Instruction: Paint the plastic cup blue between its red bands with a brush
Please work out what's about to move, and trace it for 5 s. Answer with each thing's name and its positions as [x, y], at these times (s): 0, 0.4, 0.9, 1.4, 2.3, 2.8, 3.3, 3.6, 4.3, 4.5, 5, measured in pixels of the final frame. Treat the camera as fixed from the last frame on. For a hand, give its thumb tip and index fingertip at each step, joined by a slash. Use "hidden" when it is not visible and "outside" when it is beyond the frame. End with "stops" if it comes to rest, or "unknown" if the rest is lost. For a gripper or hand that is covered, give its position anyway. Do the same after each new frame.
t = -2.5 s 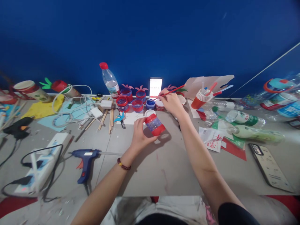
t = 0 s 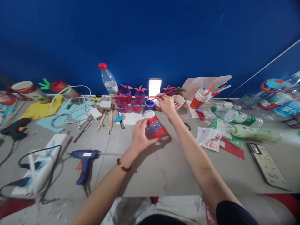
long red paintbrush: [165, 94] [168, 91] [165, 94] [166, 93] [166, 91] [166, 92] [192, 80] [198, 82] [192, 103] [188, 106] [191, 103]
right hand: [157, 97]/[154, 99] [159, 96]/[156, 98] [157, 97]/[154, 99] [158, 97]/[155, 98] [158, 96]/[155, 100] [157, 97]/[154, 100] [173, 81]/[173, 85] [188, 79]/[184, 84] [171, 109]/[175, 111] [167, 112]/[171, 113] [171, 109]/[173, 111]

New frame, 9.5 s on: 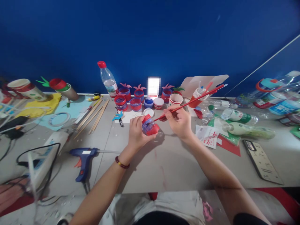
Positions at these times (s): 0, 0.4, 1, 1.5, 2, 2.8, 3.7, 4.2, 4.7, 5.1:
long red paintbrush: [187, 105] [195, 101] [191, 103] [187, 105] [193, 101] [191, 101] [193, 99] [187, 102] [193, 100] [188, 102]
right hand: [164, 111]/[167, 114] [171, 108]/[172, 110] [169, 109]/[169, 111] [164, 112]/[166, 115] [171, 107]/[172, 109] [171, 106]/[172, 110] [172, 105]/[174, 108] [168, 108]/[169, 110] [173, 105]/[175, 107] [167, 109]/[168, 111]

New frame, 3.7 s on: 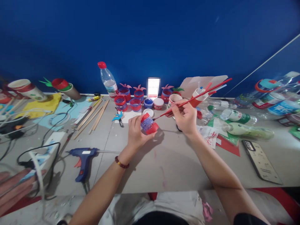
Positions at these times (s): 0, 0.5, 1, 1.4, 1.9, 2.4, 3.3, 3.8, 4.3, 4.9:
long red paintbrush: [192, 99] [186, 102] [192, 100] [187, 102] [188, 101] [192, 99] [191, 98] [186, 101] [195, 99] [190, 100]

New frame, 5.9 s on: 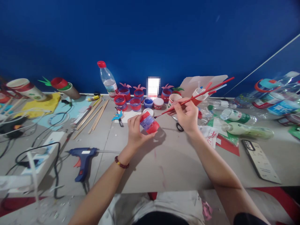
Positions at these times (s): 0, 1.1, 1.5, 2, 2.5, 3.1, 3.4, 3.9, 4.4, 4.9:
long red paintbrush: [193, 98] [196, 99] [192, 110] [190, 109] [192, 103] [204, 89] [175, 80] [163, 85] [160, 89] [161, 87]
right hand: [173, 103]/[175, 105] [173, 106]/[174, 109] [164, 114]/[165, 117] [162, 116]/[163, 119] [168, 109]/[169, 112] [176, 96]/[177, 97] [160, 86]/[160, 89] [154, 91]/[152, 94] stops

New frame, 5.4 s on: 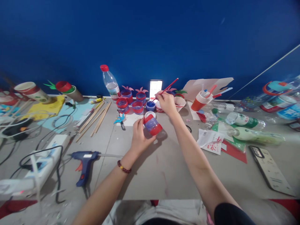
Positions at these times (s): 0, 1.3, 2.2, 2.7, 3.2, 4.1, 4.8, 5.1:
long red paintbrush: [165, 90] [165, 90] [165, 89] [165, 90] [179, 87] [190, 99] [181, 101] [183, 100]
right hand: [157, 94]/[155, 98] [156, 94]/[155, 99] [156, 95]/[155, 100] [156, 95]/[155, 100] [168, 86]/[168, 91] [181, 100]/[180, 102] [163, 111]/[166, 111] [166, 109]/[170, 109]

